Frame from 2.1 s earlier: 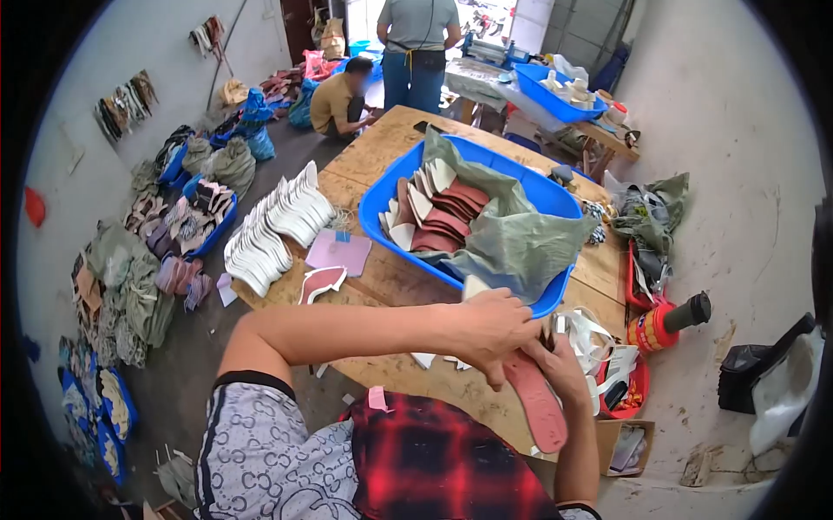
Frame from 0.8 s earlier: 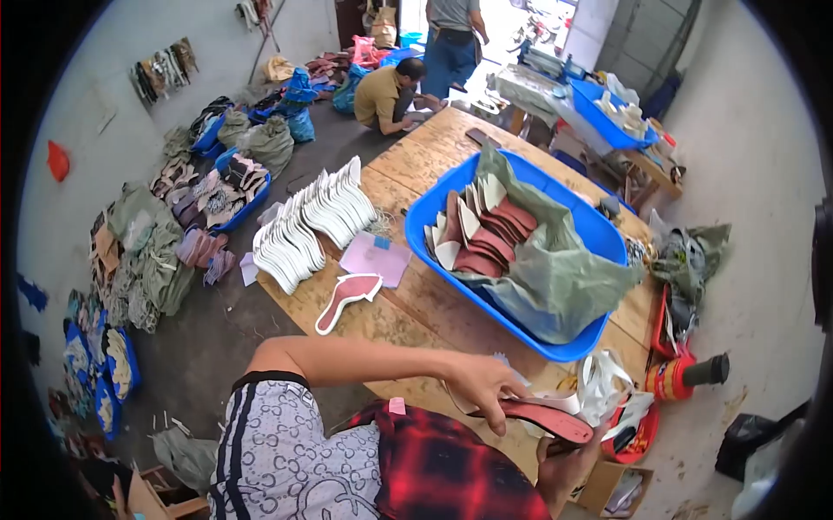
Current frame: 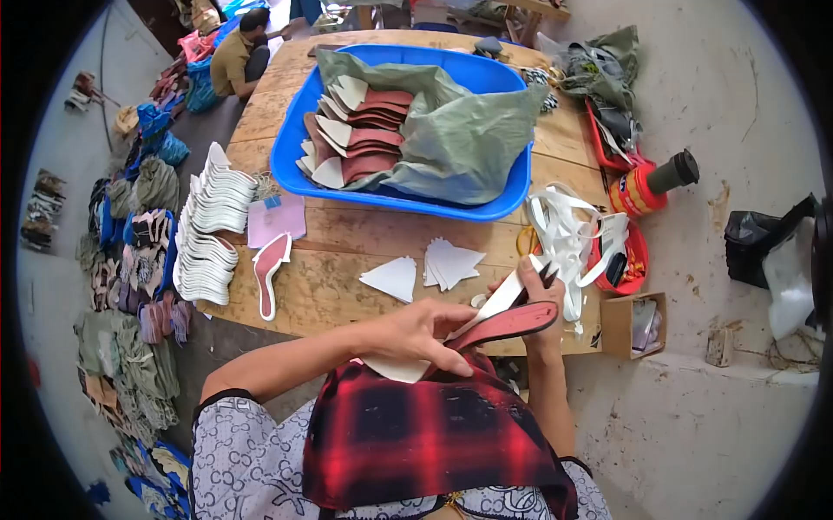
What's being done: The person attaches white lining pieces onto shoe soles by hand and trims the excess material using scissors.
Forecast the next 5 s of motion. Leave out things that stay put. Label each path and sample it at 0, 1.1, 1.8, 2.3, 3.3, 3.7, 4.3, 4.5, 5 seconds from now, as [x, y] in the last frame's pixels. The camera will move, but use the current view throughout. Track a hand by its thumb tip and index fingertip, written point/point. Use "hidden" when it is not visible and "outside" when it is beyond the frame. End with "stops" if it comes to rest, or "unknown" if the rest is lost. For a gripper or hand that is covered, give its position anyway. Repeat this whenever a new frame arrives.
red insole with cream pointed toe: [475, 335] [489, 279] [497, 269] [513, 276] [554, 300] [530, 333] [562, 309] [562, 334] [548, 338]
small black snip scissors: [544, 277] [562, 256] [583, 356] [601, 274] [568, 329] [584, 330] [607, 330] [593, 322] hidden
long white binding strip: [514, 289] [535, 235] [556, 311] [579, 232] [568, 253] [543, 295] [599, 287] [577, 304] [584, 293]
left hand: [466, 374]/[491, 332] [501, 325]/[508, 237] [517, 294]/[541, 229] [545, 182]/[549, 182] [516, 346]/[528, 287] [487, 371]/[520, 326] [545, 373]/[569, 298] [545, 400]/[548, 331] [525, 396]/[562, 322]
right hand: [532, 257]/[514, 273] [555, 223]/[516, 212] [564, 327]/[555, 316] [592, 236]/[576, 224] [587, 287]/[552, 259] [556, 286]/[539, 287] [604, 306]/[587, 283] [588, 297]/[581, 295] [595, 290]/[588, 294]

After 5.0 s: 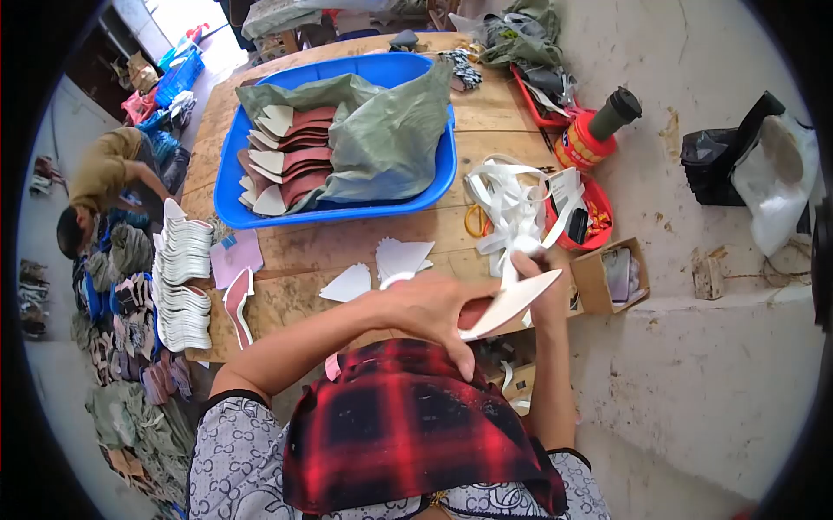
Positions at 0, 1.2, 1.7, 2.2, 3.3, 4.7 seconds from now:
red insole with cream pointed toe: [479, 312] [364, 324] [414, 363] [403, 353] [300, 278] [272, 340]
small black snip scissors: hidden [466, 278] hidden hidden [360, 326] [333, 304]
long white binding strip: [518, 257] [507, 224] stops
left hand: [463, 377]/[496, 293] [389, 373]/[376, 299] [403, 335]/[412, 347] [383, 326]/[390, 320] [299, 265]/[313, 255] [264, 343]/[276, 330]
right hand: [530, 251]/[524, 257] [455, 274]/[446, 264] [416, 308]/[407, 305] [400, 304]/[383, 288] [363, 317]/[360, 311] [333, 302]/[327, 287]

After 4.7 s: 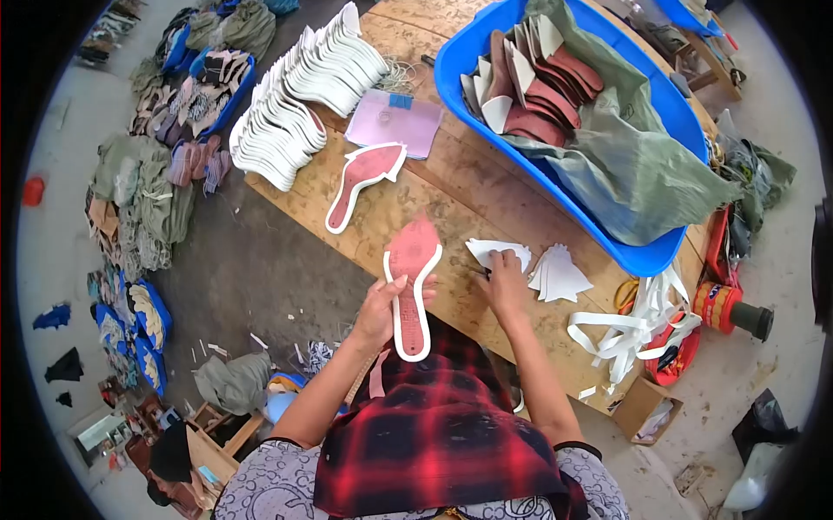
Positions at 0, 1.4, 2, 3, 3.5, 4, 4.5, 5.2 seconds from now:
red insole with cream pointed toe: [411, 279] [497, 254] [542, 313] [503, 322] [476, 296] [364, 166] [350, 157] [343, 165]
small black snip scissors: [485, 274] [639, 318] [652, 345] [599, 359] [556, 306] [521, 330] [656, 343] [656, 339]
long white binding strip: [634, 331] [634, 331] [634, 331] [634, 331] [634, 331] [634, 331] [634, 331] [651, 323]
white triangular toe lining: [498, 253] [607, 317] [667, 357] [584, 372] [486, 291] [389, 157] [397, 160] hidden
left hand: [403, 279]/[420, 267] [492, 284]/[516, 279] [546, 373]/[559, 344] [497, 367]/[516, 334] [472, 336]/[477, 300] [355, 193]/[346, 176] [360, 189]/[338, 170] [537, 69]/[515, 48]
right hand: [486, 272]/[495, 254] [629, 300]/[617, 293] [655, 319]/[641, 298] [607, 328]/[582, 307] [541, 283]/[533, 287] [524, 307]/[509, 310] [651, 332]/[653, 341] [655, 331]/[657, 335]

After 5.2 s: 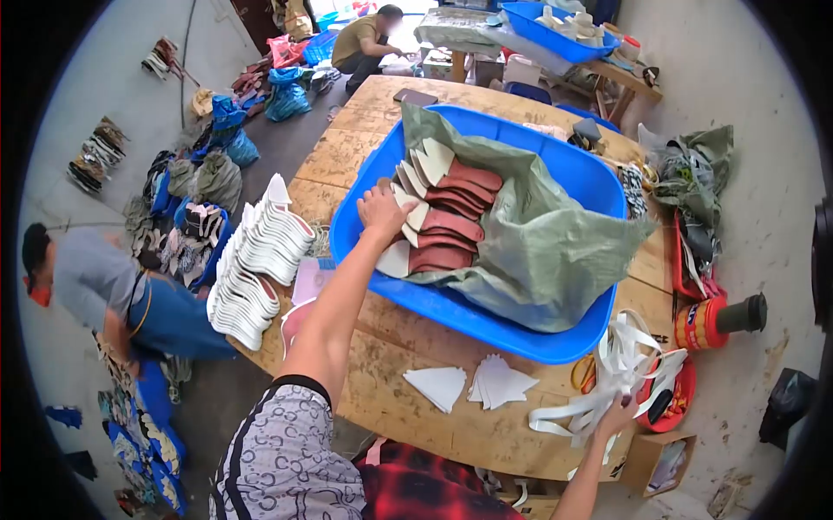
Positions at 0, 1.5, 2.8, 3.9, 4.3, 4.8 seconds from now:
red insole with cream pointed toe: hidden [442, 199] [553, 502] outside outside outside
small black snip scissors: [625, 402] [604, 442] [609, 488] [588, 517] outside outside
long white binding strip: [612, 390] [606, 395] [596, 487] [595, 497] outside [599, 504]
left hand: [413, 209]/[391, 196] [435, 210]/[428, 195] [565, 460]/[563, 445] outside outside outside
right hand: [621, 395]/[626, 397] [602, 425]/[611, 418] [594, 480]/[591, 478] [584, 507]/[578, 503] outside/[598, 515] [636, 506]/[602, 499]

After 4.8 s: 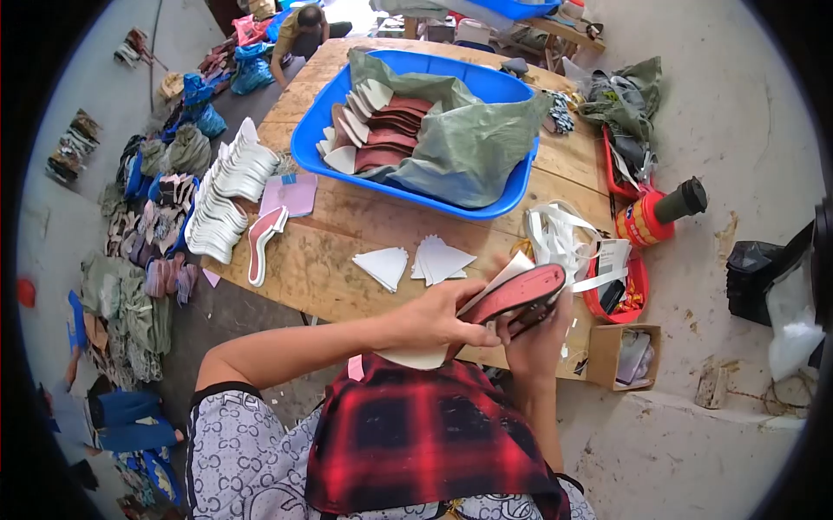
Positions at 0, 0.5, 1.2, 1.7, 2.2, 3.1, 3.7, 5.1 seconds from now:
red insole with cream pointed toe: [482, 309] [470, 322] [467, 342] [498, 286] [467, 305] [505, 311] [554, 312] [515, 369]
small black snip scissors: [534, 315] [544, 323] [568, 289] [590, 256] [583, 359] [563, 328] hidden [617, 357]
long white binding strip: [514, 270] [541, 288] [514, 298] [562, 238] [534, 321] [542, 262] [563, 285] [590, 332]
left hand: [498, 347]/[501, 313] [472, 354]/[488, 298] [440, 337]/[445, 332] [520, 332]/[524, 256] [480, 329]/[512, 269] [534, 219]/[539, 210] [506, 267]/[513, 252] [496, 427]/[522, 358]
right hand: [564, 281]/[522, 278] [554, 286]/[530, 288] [559, 277]/[532, 286] [588, 215]/[557, 222] [595, 328]/[575, 331] [558, 297]/[539, 291] [529, 349]/[570, 278] [595, 333]/[592, 327]

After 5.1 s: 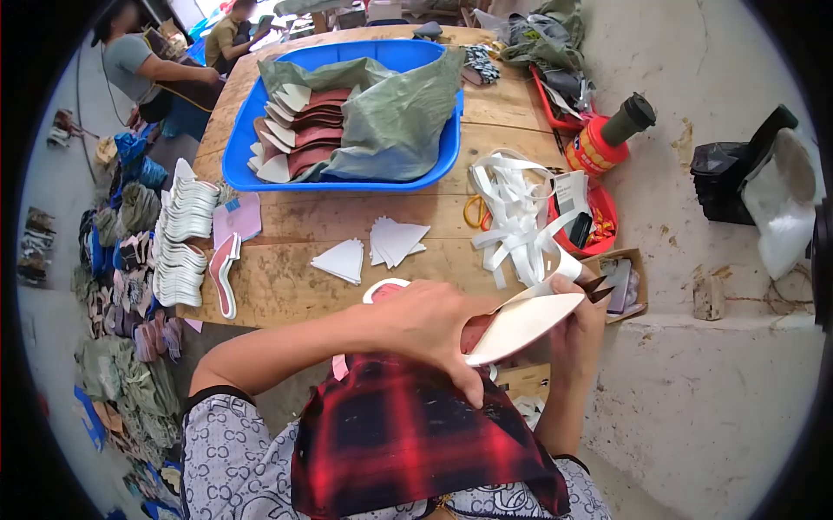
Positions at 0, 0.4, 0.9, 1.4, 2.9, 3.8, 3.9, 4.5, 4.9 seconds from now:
red insole with cream pointed toe: [479, 331] [461, 299] [410, 334] [392, 297] [284, 216] [317, 254] [320, 259] [308, 279] [249, 304]
small black snip scissors: [588, 292] [511, 324] [463, 294] [411, 261] [342, 272] [357, 288] [356, 286] [321, 255] [328, 272]
long white binding strip: [553, 273] [501, 268] [469, 288] [510, 216] stops
left hand: [474, 398]/[485, 319] [452, 357]/[481, 280] [394, 392]/[431, 320] [408, 331]/[389, 260] [247, 190]/[265, 186] [280, 223]/[316, 220] [286, 228]/[320, 223] [274, 262]/[299, 248] [233, 306]/[248, 290]
right hand: [556, 273]/[552, 267] [521, 288]/[502, 303] [453, 308]/[447, 306] [422, 288]/[422, 251] [321, 265]/[333, 274] [332, 288]/[340, 302] [329, 287]/[339, 296] [302, 254]/[318, 278] [322, 271]/[327, 261]

